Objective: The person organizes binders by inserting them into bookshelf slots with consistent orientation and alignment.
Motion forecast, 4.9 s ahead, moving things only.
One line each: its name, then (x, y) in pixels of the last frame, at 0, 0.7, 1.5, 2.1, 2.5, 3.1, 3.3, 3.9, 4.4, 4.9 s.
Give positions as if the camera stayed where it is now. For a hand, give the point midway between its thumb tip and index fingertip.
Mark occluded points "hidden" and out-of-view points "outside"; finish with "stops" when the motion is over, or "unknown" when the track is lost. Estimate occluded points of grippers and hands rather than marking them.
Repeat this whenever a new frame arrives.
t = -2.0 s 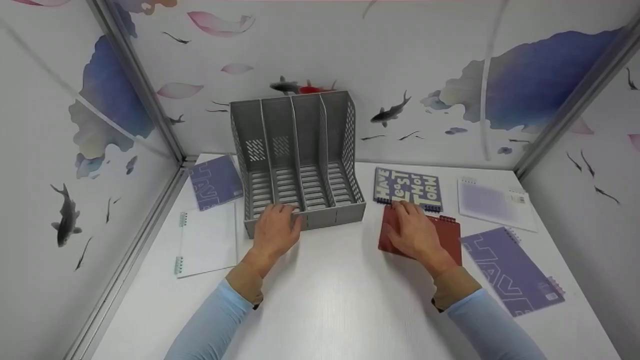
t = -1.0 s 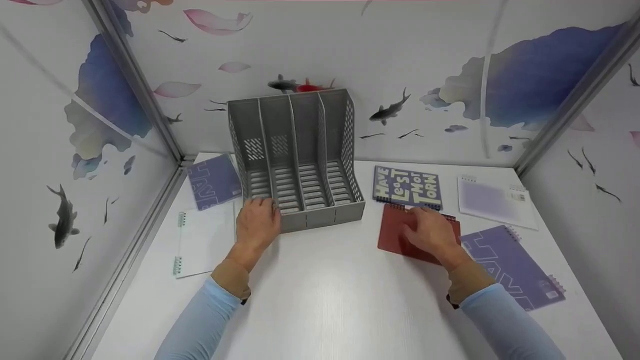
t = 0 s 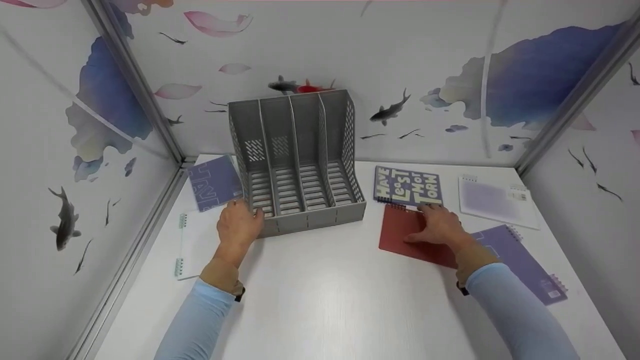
red spiral notebook: (420, 236) (420, 238) (422, 235) (421, 232) (421, 232) (422, 231) (423, 229) (423, 228) (422, 225) (415, 204)
right hand: (415, 222) (415, 224) (418, 223) (422, 215) (422, 214) (421, 216) (422, 216) (428, 217) (438, 213) (436, 202)

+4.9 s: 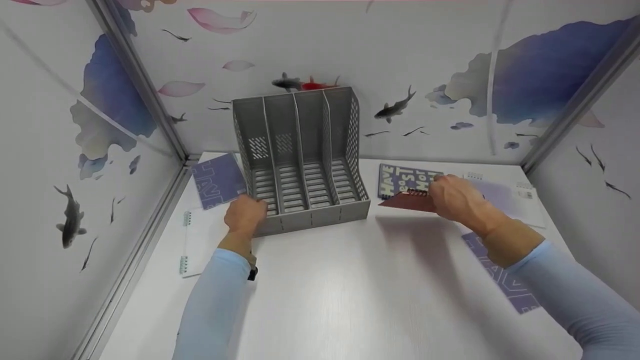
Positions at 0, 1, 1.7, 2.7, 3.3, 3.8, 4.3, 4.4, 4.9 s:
red spiral notebook: (420, 202) (408, 185) (404, 169) (391, 151) (380, 148) (375, 144) (366, 141) (362, 141) (364, 147)
right hand: (441, 200) (436, 195) (429, 184) (404, 170) (392, 170) (385, 169) (376, 169) stops

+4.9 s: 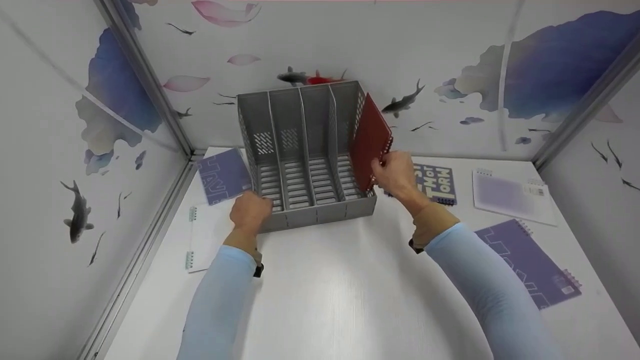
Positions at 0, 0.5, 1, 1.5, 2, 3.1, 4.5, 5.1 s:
red spiral notebook: (371, 143) (367, 149) (364, 150) (362, 151) (360, 149) (358, 142) stops
right hand: (381, 168) (376, 171) (373, 172) (372, 173) (370, 167) (368, 168) (407, 175) (427, 187)

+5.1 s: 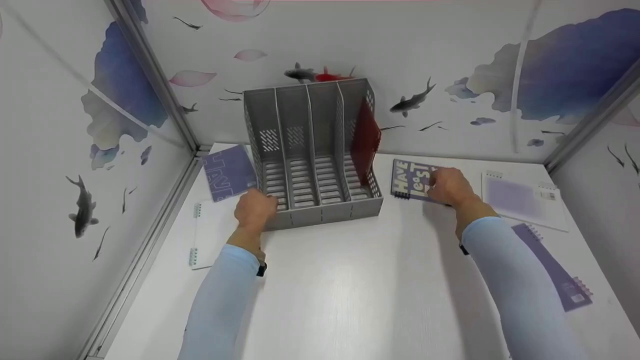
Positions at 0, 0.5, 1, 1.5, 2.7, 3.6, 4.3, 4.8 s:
right hand: (434, 188) (440, 198) (439, 201) (437, 202) (440, 205) (443, 202) (440, 197) (443, 196)

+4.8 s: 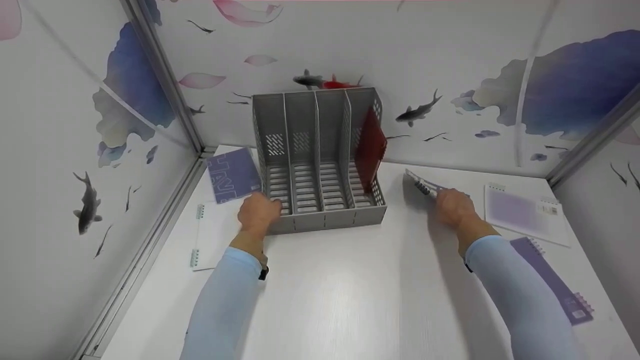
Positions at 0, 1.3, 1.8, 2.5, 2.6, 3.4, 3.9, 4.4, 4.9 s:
purple notebook with bold yellow lettering: (430, 186) (442, 161) (444, 158) (437, 161) (436, 161) (431, 166) (424, 170) (417, 174) (406, 177)
right hand: (446, 207) (457, 191) (454, 187) (447, 186) (447, 187) (444, 187) (439, 190) (434, 189) (428, 194)

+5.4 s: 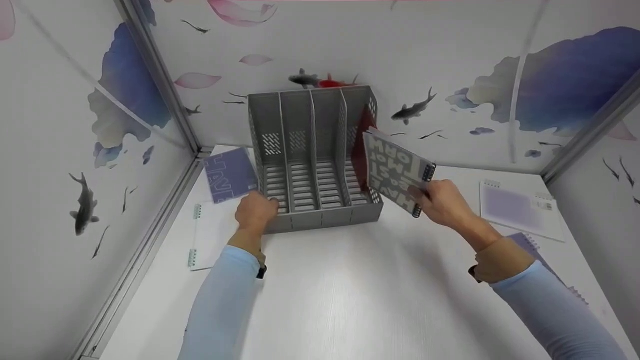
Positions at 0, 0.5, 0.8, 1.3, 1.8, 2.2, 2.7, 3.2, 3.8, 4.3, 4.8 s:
purple notebook with bold yellow lettering: (397, 172) (394, 163) (391, 156) (388, 151) (383, 147) (379, 148) (373, 150) (368, 152) (365, 160) stops
right hand: (414, 191) (402, 189) (396, 184) (390, 181) (383, 174) (379, 176) (375, 177) (371, 180) (373, 187) (372, 189) (375, 184)

